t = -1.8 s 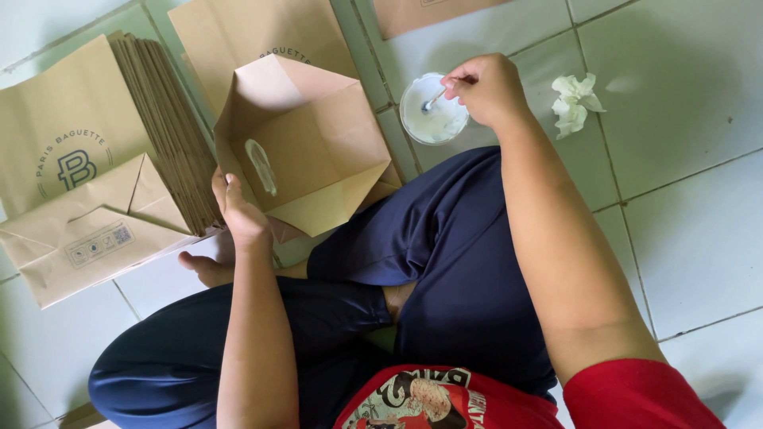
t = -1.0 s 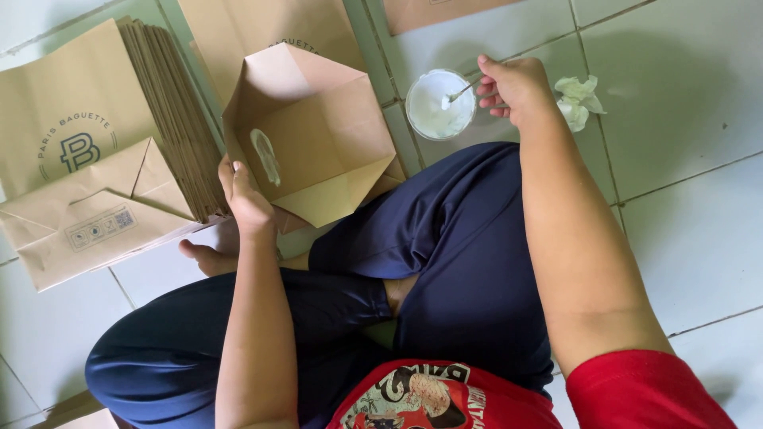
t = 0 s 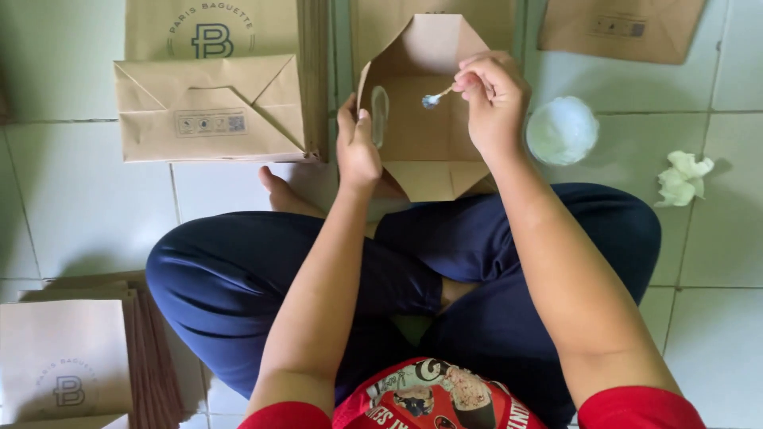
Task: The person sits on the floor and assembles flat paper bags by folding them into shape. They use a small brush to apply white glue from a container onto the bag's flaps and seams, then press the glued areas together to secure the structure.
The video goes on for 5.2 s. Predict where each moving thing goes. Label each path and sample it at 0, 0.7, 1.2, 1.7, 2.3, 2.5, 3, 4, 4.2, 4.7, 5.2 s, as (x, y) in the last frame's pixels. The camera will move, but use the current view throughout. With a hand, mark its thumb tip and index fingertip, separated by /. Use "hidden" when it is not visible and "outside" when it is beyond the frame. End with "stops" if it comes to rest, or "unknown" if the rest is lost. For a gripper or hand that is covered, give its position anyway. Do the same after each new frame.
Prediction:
small thin glue brush: (449, 91) (446, 82) (453, 79) (449, 88) (441, 109) (437, 118) (442, 104) (449, 100) (440, 119) (440, 112) (454, 85)
right hand: (465, 73)/(458, 80) (475, 65)/(468, 75) (490, 58)/(480, 69) (479, 62)/(470, 72) (454, 72)/(454, 89) (441, 84)/(443, 98) (462, 71)/(459, 83) (477, 69)/(467, 81) (458, 80)/(455, 96) (459, 76)/(454, 88) (492, 64)/(478, 72)

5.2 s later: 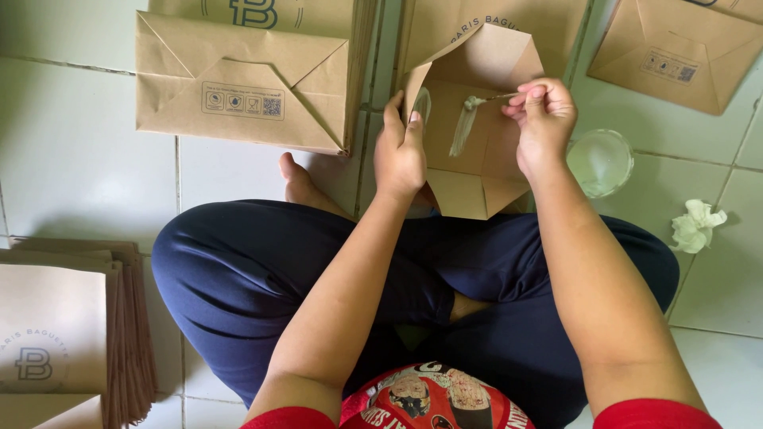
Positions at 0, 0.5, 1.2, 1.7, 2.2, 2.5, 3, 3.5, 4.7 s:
brown paper bag with unfolded base: (477, 92) (477, 93) (483, 92) (497, 98) (495, 101) (500, 108) (488, 107) (483, 100) (483, 100)
small thin glue brush: (498, 98) (478, 133) (539, 90) (728, 201) (664, 201) (649, 195) (647, 201) (645, 209) (645, 209)
left hand: (410, 117)/(401, 95) (412, 117)/(401, 95) (413, 114)/(399, 93) (442, 134)/(411, 98) (445, 144)/(410, 103) (432, 130)/(423, 87) (433, 128)/(432, 84) (443, 130)/(436, 86) (436, 121)/(432, 81)
right hand: (543, 83)/(526, 88) (499, 97)/(492, 114) (583, 80)/(563, 85) (750, 204)/(733, 195) (669, 208)/(659, 191) (674, 195)/(675, 180) (631, 125)/(630, 106) (538, 104)/(525, 93) (486, 131)/(544, 93)

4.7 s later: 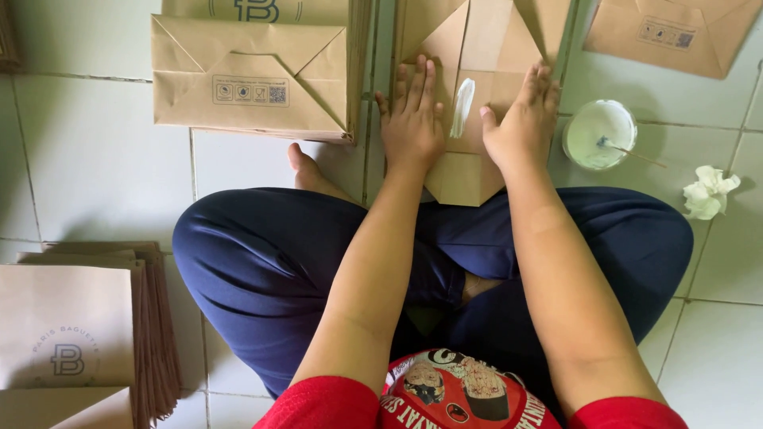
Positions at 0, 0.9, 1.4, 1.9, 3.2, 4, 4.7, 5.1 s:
brown paper bag with unfolded base: (480, 77) (487, 77) (481, 67) (485, 68) (528, 73) (523, 76) stops
small thin glue brush: (632, 154) (632, 154) (632, 154) (632, 154) (678, 142) (659, 130) (661, 129) (651, 132)
left hand: (437, 102)/(430, 63) (436, 107)/(428, 64) (551, 181)/(547, 173) (592, 182)/(567, 131) (592, 183)/(586, 127) (588, 181)/(587, 128) stops
right hand: (486, 108)/(541, 66) (590, 106)/(579, 113) (565, 107)/(569, 103) (565, 110)/(566, 109) (650, 136)/(646, 151) (609, 118)/(612, 126) (631, 106)/(629, 114) (654, 115)/(643, 110)

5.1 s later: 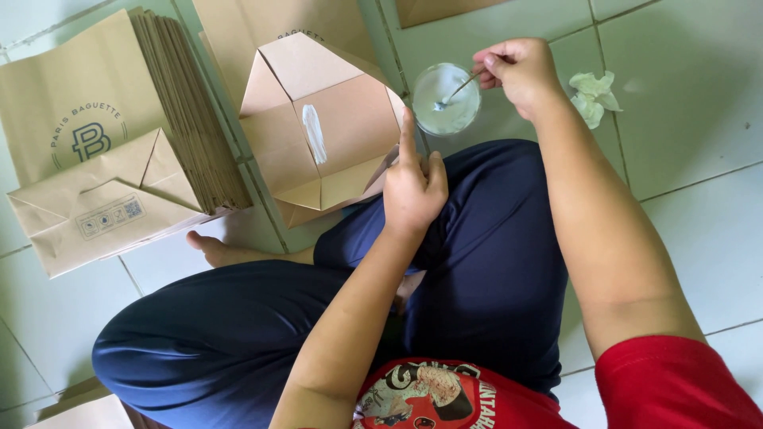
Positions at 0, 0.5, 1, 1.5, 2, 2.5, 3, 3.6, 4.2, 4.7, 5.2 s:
small thin glue brush: (461, 87) (476, 77) (480, 37) (341, 88) (347, 86) (355, 101) (360, 117) (361, 114) (341, 85) (347, 100) (362, 124)
left hand: (431, 157)/(401, 113) (430, 158)/(399, 112) (432, 157)/(399, 111) (436, 157)/(420, 134) (444, 159)/(433, 155) (441, 158)/(433, 162) (441, 157)/(435, 161) (442, 158)/(435, 162) (443, 157)/(433, 158) (441, 159)/(434, 164) (441, 160)/(437, 164)
right hand: (486, 58)/(475, 58) (499, 56)/(492, 60) (514, 13)/(506, 14) (366, 71)/(358, 71) (386, 80)/(364, 92) (392, 83)/(365, 96) (386, 83)/(364, 94) (396, 88)/(375, 103) (383, 74)/(358, 85) (385, 80)/(359, 100) (386, 89)/(366, 108)

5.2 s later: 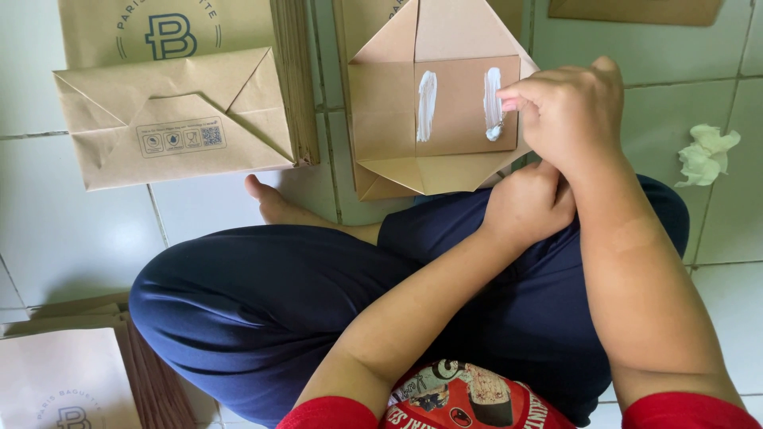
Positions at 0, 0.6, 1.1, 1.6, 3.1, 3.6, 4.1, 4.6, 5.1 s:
brown paper bag with unfolded base: (436, 68) (442, 75) (440, 109) (430, 82) (427, 61) stops
small thin glue brush: (503, 119) (648, 66) (623, 99) (602, 126) (602, 126) (602, 126) (607, 108) (598, 103) (603, 98)
left hand: (569, 182)/(554, 183) (557, 184)/(536, 124) (408, 149)/(416, 105) (409, 114)/(409, 66) (371, 123)/(375, 119) (378, 148)/(354, 140) (376, 130)/(346, 128) (379, 118)/(346, 122) (376, 114)/(343, 118)
right hand: (537, 87)/(504, 101) (697, 63)/(690, 57) (564, 91)/(557, 56) (452, 122)/(471, 58) outside/(757, 97) (662, 88)/(686, 86) (626, 104)/(624, 101) (601, 105)/(592, 97) (620, 89)/(617, 81)

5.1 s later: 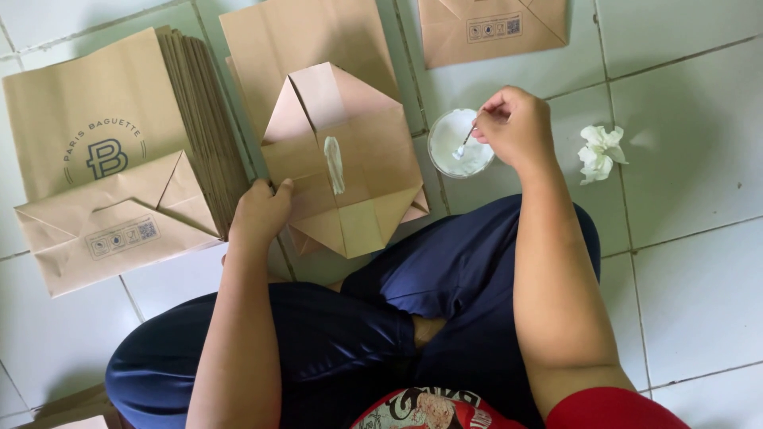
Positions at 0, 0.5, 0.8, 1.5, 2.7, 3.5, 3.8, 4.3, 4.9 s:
small thin glue brush: (470, 133) (466, 141) (459, 143) (456, 145) (320, 135) (288, 129) (290, 123) (297, 100) (280, 138)
left hand: (288, 183)/(268, 189) (285, 193)/(269, 188) (282, 197)/(268, 188) (282, 199)/(268, 186) (290, 194)/(278, 189) stops
right hand: (484, 123)/(480, 116) (484, 120)/(485, 123) (476, 122)/(477, 127) (478, 125)/(471, 122) (353, 122)/(353, 119) (319, 122)/(323, 124) (320, 119)/(323, 119) (331, 105)/(331, 102) (306, 134)/(307, 134)

